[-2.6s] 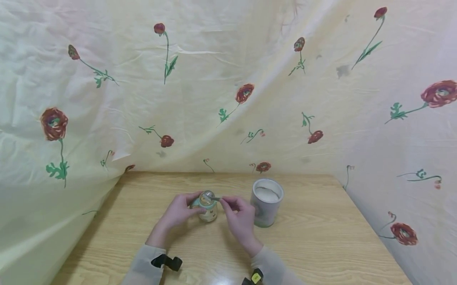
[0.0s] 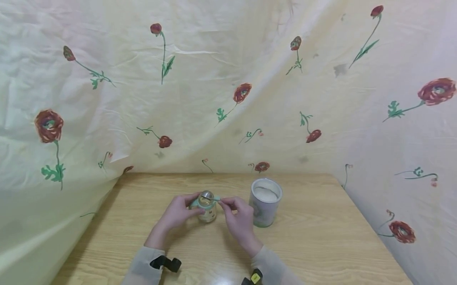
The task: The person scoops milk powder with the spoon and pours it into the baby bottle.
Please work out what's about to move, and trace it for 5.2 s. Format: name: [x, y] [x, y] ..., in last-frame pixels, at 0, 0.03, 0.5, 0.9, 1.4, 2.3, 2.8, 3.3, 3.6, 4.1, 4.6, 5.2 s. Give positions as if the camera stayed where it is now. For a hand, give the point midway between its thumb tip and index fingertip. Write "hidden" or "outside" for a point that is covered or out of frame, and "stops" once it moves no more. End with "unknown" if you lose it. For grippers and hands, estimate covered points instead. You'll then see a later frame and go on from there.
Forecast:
metal measuring spoon: [214, 199] [214, 199] [215, 198] [216, 196] [225, 189] [266, 179] [274, 184] [278, 186] [277, 190] [278, 190] [274, 192] [276, 198]
left hand: [211, 202] [211, 202] [211, 201] [210, 199] [210, 196] [223, 190] [245, 191] [257, 192] [262, 193] [266, 193] [268, 193] [272, 197]
right hand: [228, 202] [228, 202] [230, 200] [232, 198] [244, 192] [287, 181] [295, 184] [299, 187] [296, 190] [292, 191] [285, 194] [284, 200]

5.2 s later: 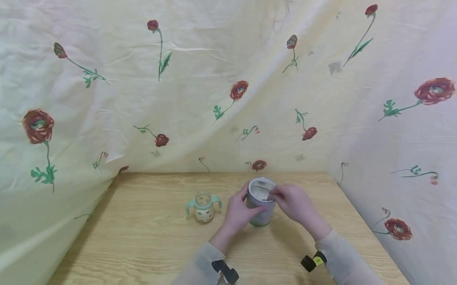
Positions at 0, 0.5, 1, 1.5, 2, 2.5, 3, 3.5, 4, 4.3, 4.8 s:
left hand: [266, 193] [266, 193] [268, 194] [267, 193] [268, 193] [269, 195] [268, 195] [268, 194] [265, 193] [254, 189] [225, 187]
right hand: [277, 197] [274, 197] [280, 193] [291, 191] [296, 194] [297, 196] [298, 194] [297, 194] [298, 190] [297, 189] [289, 188]

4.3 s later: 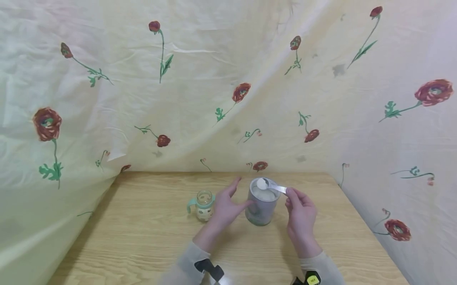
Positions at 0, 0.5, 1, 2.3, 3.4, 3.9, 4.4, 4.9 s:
metal measuring spoon: [273, 187] [265, 187] [253, 187] [218, 192] [214, 195] [214, 197] stops
left hand: [254, 188] [225, 186] [211, 192] [211, 201] stops
right hand: [296, 189] [288, 188] [276, 190] [239, 190] [234, 194] [230, 197] [226, 201] [226, 202]

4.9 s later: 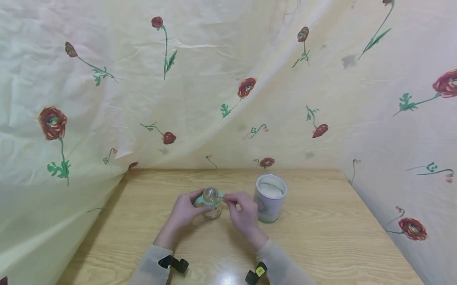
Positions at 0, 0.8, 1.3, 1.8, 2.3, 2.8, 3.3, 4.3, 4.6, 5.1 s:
metal measuring spoon: [218, 196] [218, 197] [219, 197] [219, 197] [219, 193] [223, 188] [235, 182] [272, 180] [275, 186] [275, 190]
left hand: [217, 198] [217, 199] [217, 199] [217, 199] [217, 198] [214, 191] [216, 186] [228, 185] [237, 186] [258, 190]
right hand: [232, 198] [232, 200] [232, 199] [231, 199] [235, 195] [242, 190] [255, 184] [290, 180] [292, 184] [286, 185]

